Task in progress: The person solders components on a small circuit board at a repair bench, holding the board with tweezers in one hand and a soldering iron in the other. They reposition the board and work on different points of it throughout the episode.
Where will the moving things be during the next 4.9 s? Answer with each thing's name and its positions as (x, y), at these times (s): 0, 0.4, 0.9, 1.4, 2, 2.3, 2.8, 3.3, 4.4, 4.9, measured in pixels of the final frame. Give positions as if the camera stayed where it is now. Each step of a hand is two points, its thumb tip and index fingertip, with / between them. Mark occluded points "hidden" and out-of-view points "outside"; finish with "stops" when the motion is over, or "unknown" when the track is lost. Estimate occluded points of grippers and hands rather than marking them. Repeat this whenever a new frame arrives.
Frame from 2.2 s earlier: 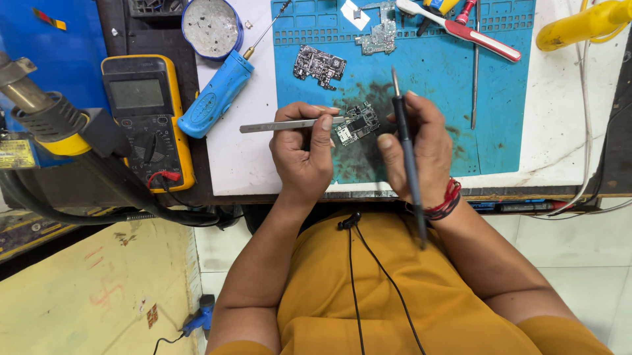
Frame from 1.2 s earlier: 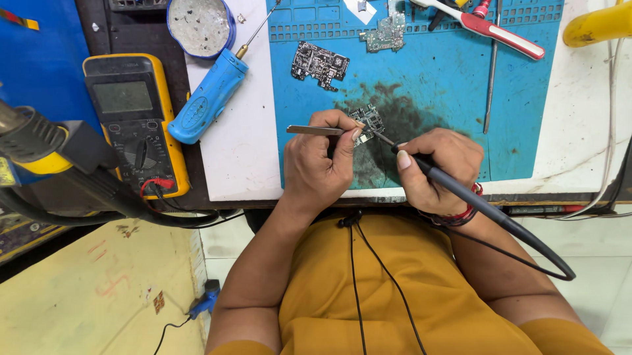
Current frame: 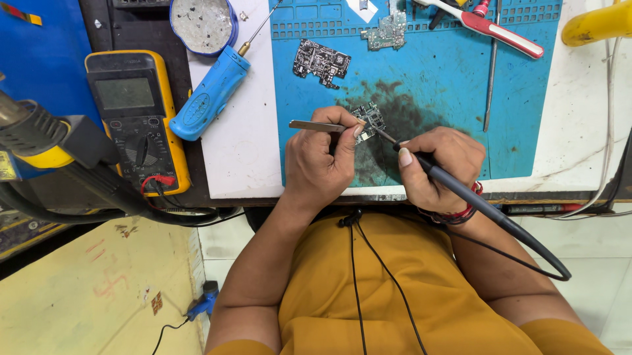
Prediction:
metal tweezers: (328, 127) (329, 126) (316, 126) (310, 126) (311, 123) (315, 123) (316, 123) (317, 122) (313, 120) (166, 79)
dark corded soldering iron: (450, 181) (452, 182) (439, 175) (391, 156) (439, 179) (438, 190) (436, 190) (436, 191) (434, 180) (426, 179)
left hand: (358, 124)/(351, 123) (359, 124)/(352, 124) (347, 123)/(339, 119) (343, 122)/(333, 118) (342, 121)/(332, 116) (346, 121)/(338, 116) (346, 119)/(337, 116) (346, 119)/(337, 116) (344, 117)/(335, 113) (192, 52)/(176, 36)
right hand: (405, 147)/(413, 149) (408, 145)/(416, 146) (392, 146)/(407, 128) (373, 142)/(372, 115) (398, 149)/(409, 143) (392, 159)/(402, 157) (390, 159)/(399, 157) (389, 159)/(398, 157) (399, 148)/(410, 140) (388, 148)/(402, 135)

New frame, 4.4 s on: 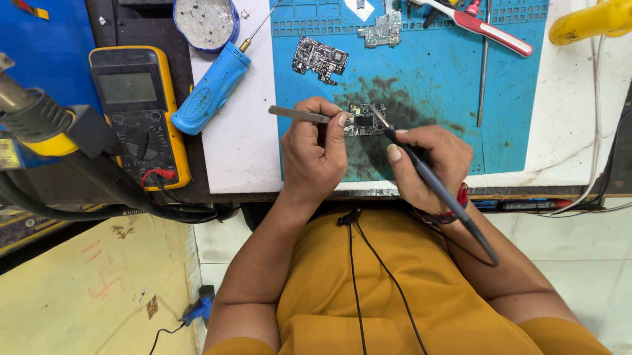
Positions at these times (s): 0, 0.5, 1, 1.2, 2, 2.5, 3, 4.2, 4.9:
metal tweezers: (311, 116) (170, 73) (173, 36) (172, 36) (280, 135) (314, 144) stops
dark corded soldering iron: (428, 175) (420, 174) (417, 175) (416, 176) (453, 167) (450, 170) (444, 170) stops
left hand: (341, 113)/(332, 110) (195, 47)/(180, 32) (200, 16)/(194, 12) (199, 17)/(194, 11) (313, 130)/(309, 125) (341, 138)/(336, 132) stops
right hand: (394, 144)/(405, 136) (383, 144)/(397, 132) (378, 145)/(391, 131) (378, 145)/(392, 132) (403, 142)/(407, 127) (400, 141)/(402, 143) (393, 141)/(396, 142) stops

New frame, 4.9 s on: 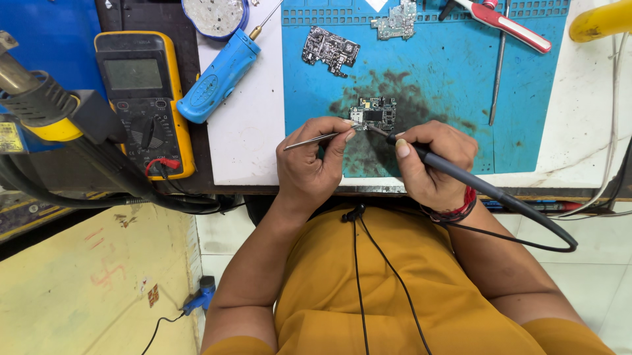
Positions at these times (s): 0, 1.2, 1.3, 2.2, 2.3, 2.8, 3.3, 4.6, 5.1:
dark corded soldering iron: (451, 171) (454, 171) (453, 172) (454, 171) (454, 171) (451, 174) (445, 169) (446, 183) (445, 184)
right hand: (402, 139)/(405, 141) (404, 139)/(407, 142) (403, 140)/(406, 142) (404, 139)/(407, 142) (404, 138)/(408, 141) (402, 141)/(405, 142) (406, 142)/(421, 130) (396, 145)/(404, 146) (398, 144)/(404, 145)

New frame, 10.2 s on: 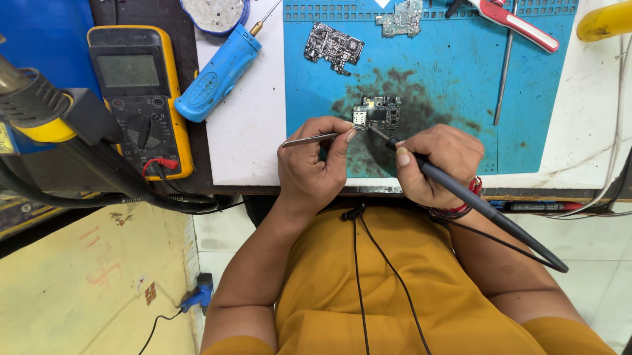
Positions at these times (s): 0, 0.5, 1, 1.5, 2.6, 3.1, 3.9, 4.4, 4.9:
metal tweezers: (322, 136) (318, 136) (316, 132) (303, 119) (321, 117) stops
dark corded soldering iron: (449, 182) (418, 158) (404, 145) (449, 165) (449, 177) (448, 177) stops
left hand: (350, 130)/(344, 128) (348, 128)/(340, 123) (344, 127)/(334, 115) (334, 113)/(326, 103) (348, 113)/(340, 108) stops
right hand: (403, 143)/(411, 148) (397, 130)/(398, 107) (376, 128)/(400, 94) (414, 123)/(429, 108) (401, 140)/(409, 139) stops

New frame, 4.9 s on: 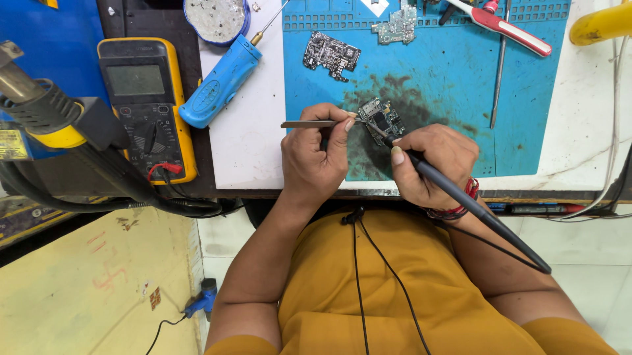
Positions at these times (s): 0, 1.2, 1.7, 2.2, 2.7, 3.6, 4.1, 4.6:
dark corded soldering iron: (442, 182) (443, 183) (440, 184) (444, 185) (398, 146) (458, 180) (446, 179) (445, 180)
right hand: (396, 146)/(404, 145) (398, 146)/(405, 146) (396, 147)/(404, 146) (400, 146)/(406, 143) (381, 133)/(380, 101) (409, 141)/(415, 139) (399, 142)/(405, 142) (398, 143)/(405, 143)

